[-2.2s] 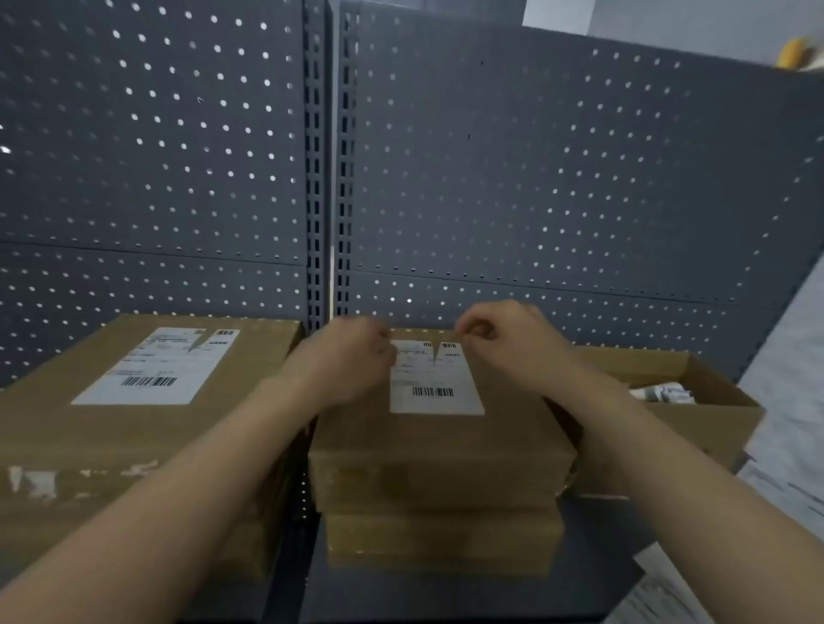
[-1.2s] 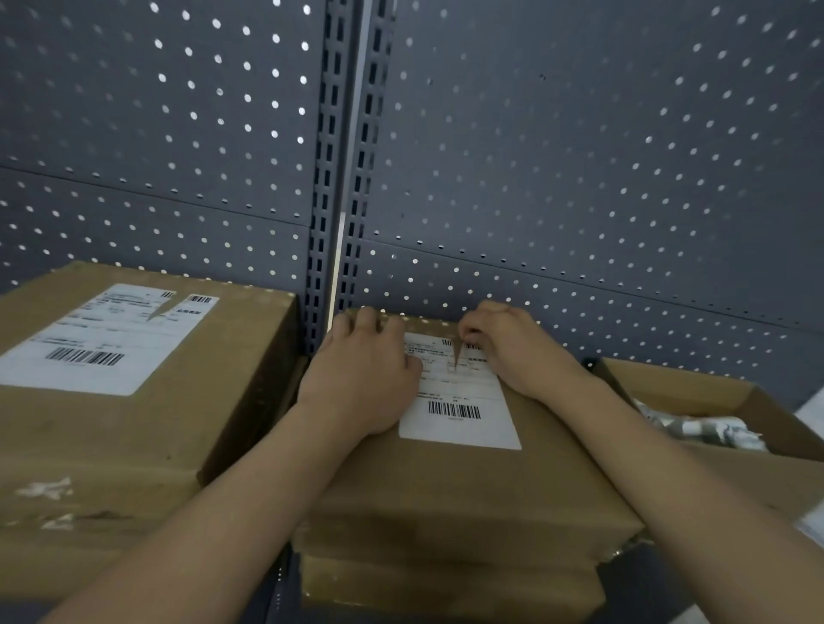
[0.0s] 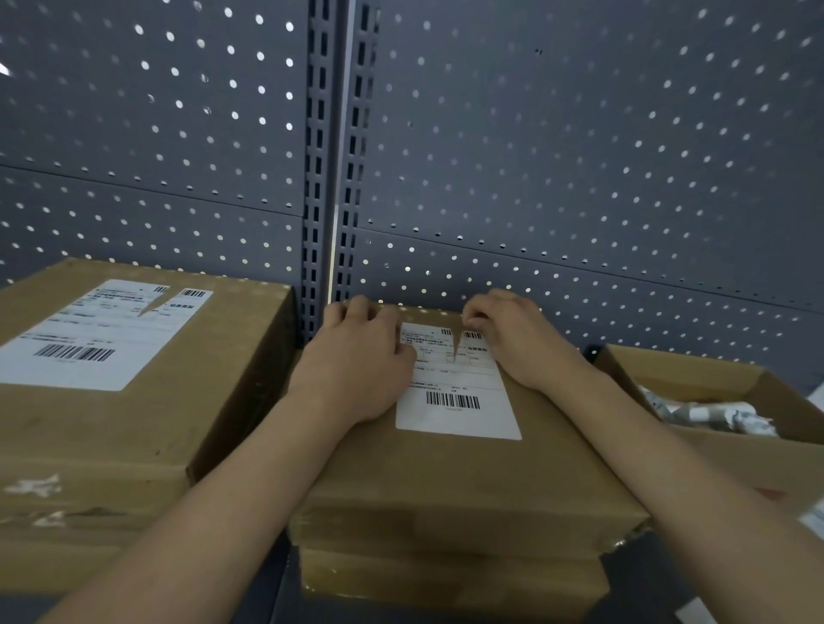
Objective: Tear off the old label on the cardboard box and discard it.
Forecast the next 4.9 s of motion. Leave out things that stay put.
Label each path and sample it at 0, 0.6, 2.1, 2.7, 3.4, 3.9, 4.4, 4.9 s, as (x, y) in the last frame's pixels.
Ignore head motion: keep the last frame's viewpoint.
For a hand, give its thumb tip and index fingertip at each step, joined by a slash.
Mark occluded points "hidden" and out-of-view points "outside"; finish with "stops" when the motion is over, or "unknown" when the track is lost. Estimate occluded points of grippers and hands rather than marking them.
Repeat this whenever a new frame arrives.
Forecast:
right hand: (476, 318)/(468, 330) (483, 315)/(475, 326) (474, 315)/(469, 323) (465, 320)/(464, 329) (463, 327)/(458, 330) (484, 312)/(478, 323) (488, 312)/(465, 310) (489, 304)/(472, 305)

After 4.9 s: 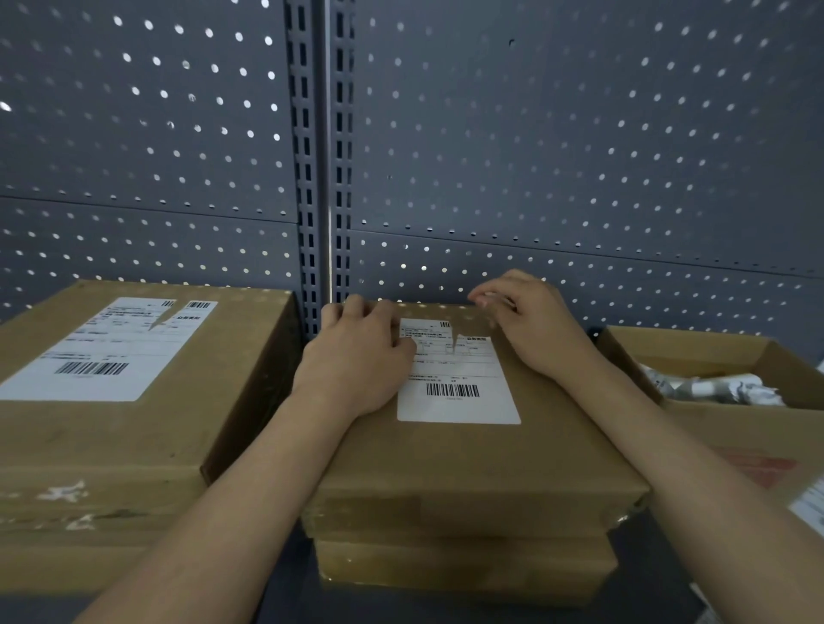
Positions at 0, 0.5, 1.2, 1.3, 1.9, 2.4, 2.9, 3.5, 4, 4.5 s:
right hand: (484, 294)/(468, 296) (466, 321)/(459, 332) (466, 316)/(459, 332) (461, 319)/(454, 334) (464, 319)/(457, 335) (475, 323)/(452, 332) (468, 320)/(457, 331) (481, 320)/(465, 330) (477, 332)/(455, 339) (476, 327)/(450, 337)

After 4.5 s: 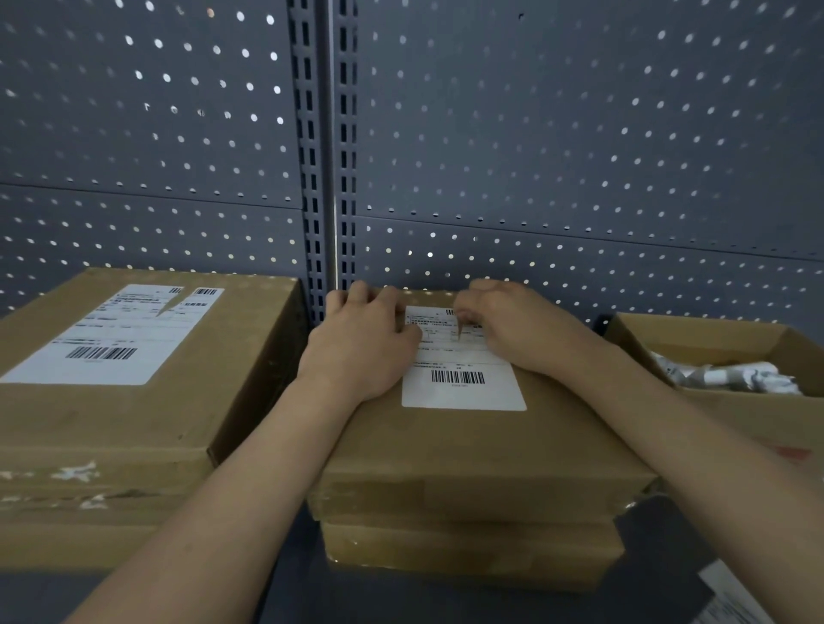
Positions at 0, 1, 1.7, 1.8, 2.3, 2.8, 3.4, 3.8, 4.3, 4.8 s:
right hand: (482, 314)/(456, 324) (474, 304)/(469, 319) (483, 316)/(467, 323) (484, 316)/(468, 323) (462, 317)/(461, 323) (471, 316)/(465, 320) (465, 313)/(465, 322) (474, 310)/(471, 313) (474, 322)/(469, 329) (478, 311)/(484, 324)

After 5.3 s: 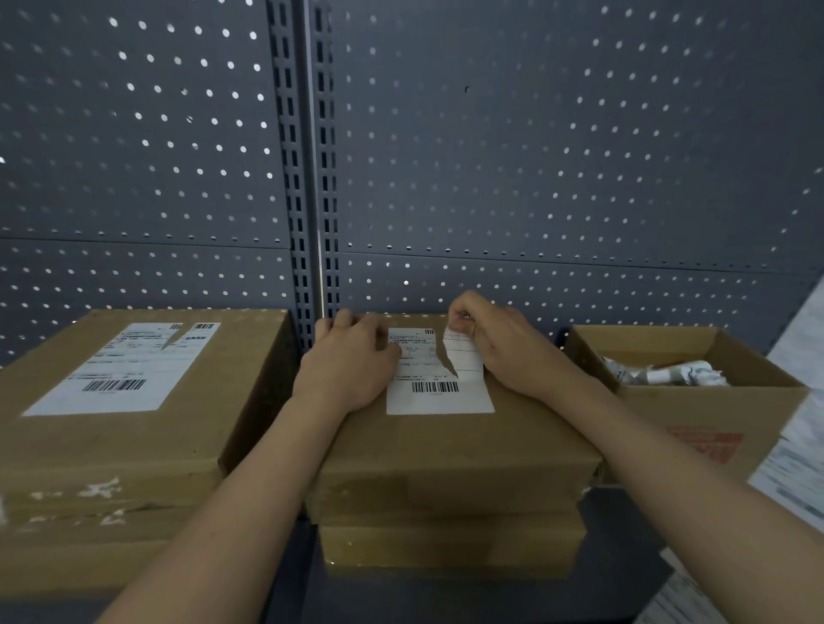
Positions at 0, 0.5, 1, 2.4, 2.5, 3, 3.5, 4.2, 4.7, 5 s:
white shipping label: (438, 373) (436, 373) (434, 374) (419, 380) stops
torn white label scrap: hidden hidden (477, 365) (494, 363) (502, 367) (523, 392) (517, 406) (498, 405) (512, 394) (494, 403)
left hand: (392, 339)/(386, 320) (393, 339)/(387, 321) (395, 341)/(390, 319) (383, 357)/(374, 327) stops
right hand: (457, 323)/(452, 329) (451, 366)/(447, 306) (463, 367)/(463, 377) (464, 374)/(464, 380) (470, 379)/(471, 388) (489, 404)/(485, 411) (503, 401)/(489, 412) (509, 409)/(497, 419) (484, 400)/(483, 413) (503, 395)/(494, 418)

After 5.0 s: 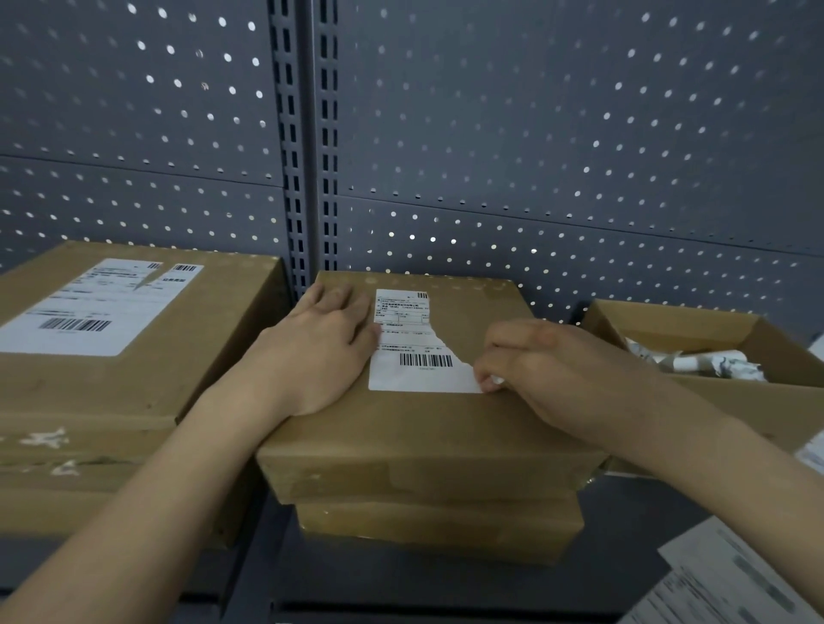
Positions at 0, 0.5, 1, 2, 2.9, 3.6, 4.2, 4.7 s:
torn white label scrap: (497, 380) (519, 375) (508, 373) (500, 384) hidden (491, 377) (515, 380) (504, 389)
right hand: (508, 372)/(495, 396) (494, 375)/(491, 393) (487, 373)/(487, 390) (520, 380)/(495, 389) (500, 387)/(490, 392) (500, 373)/(487, 391) (518, 372)/(491, 388) (510, 386)/(486, 387)

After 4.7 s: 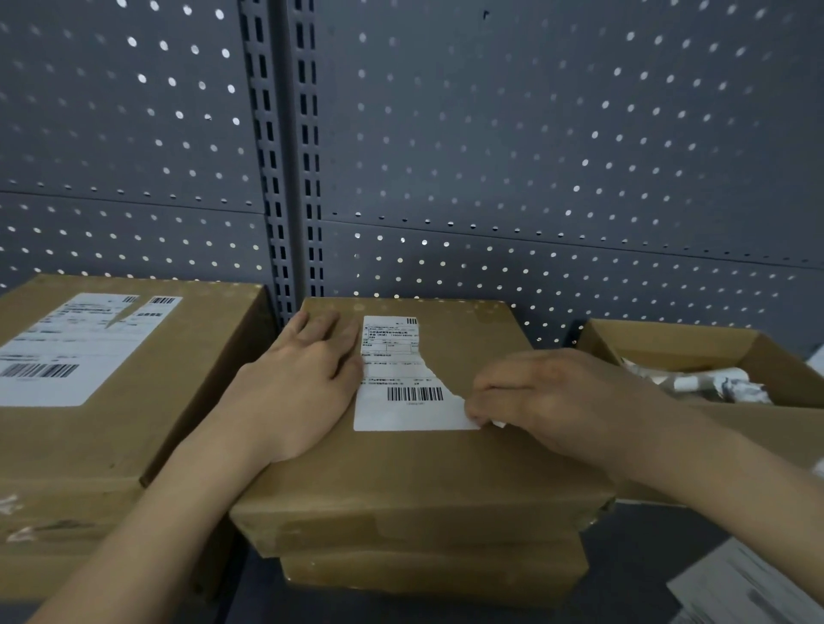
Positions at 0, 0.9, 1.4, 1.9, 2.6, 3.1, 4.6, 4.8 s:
torn white label scrap: (498, 423) (515, 409) (505, 408) (487, 398) (494, 396) (519, 388) (415, 334) (405, 331)
left hand: (364, 345)/(367, 305) (360, 344)/(363, 308) (361, 345)/(362, 306) (362, 344)/(363, 304) (360, 342)/(362, 304) (355, 340)/(356, 307) (333, 344)/(343, 316) (332, 345)/(342, 313)
right hand: (505, 419)/(480, 422) (491, 397)/(475, 416) (485, 406)/(482, 425) (475, 407)/(476, 422) (472, 395)/(465, 412) (478, 406)/(451, 391) (374, 363)/(371, 361) (365, 358)/(366, 357)

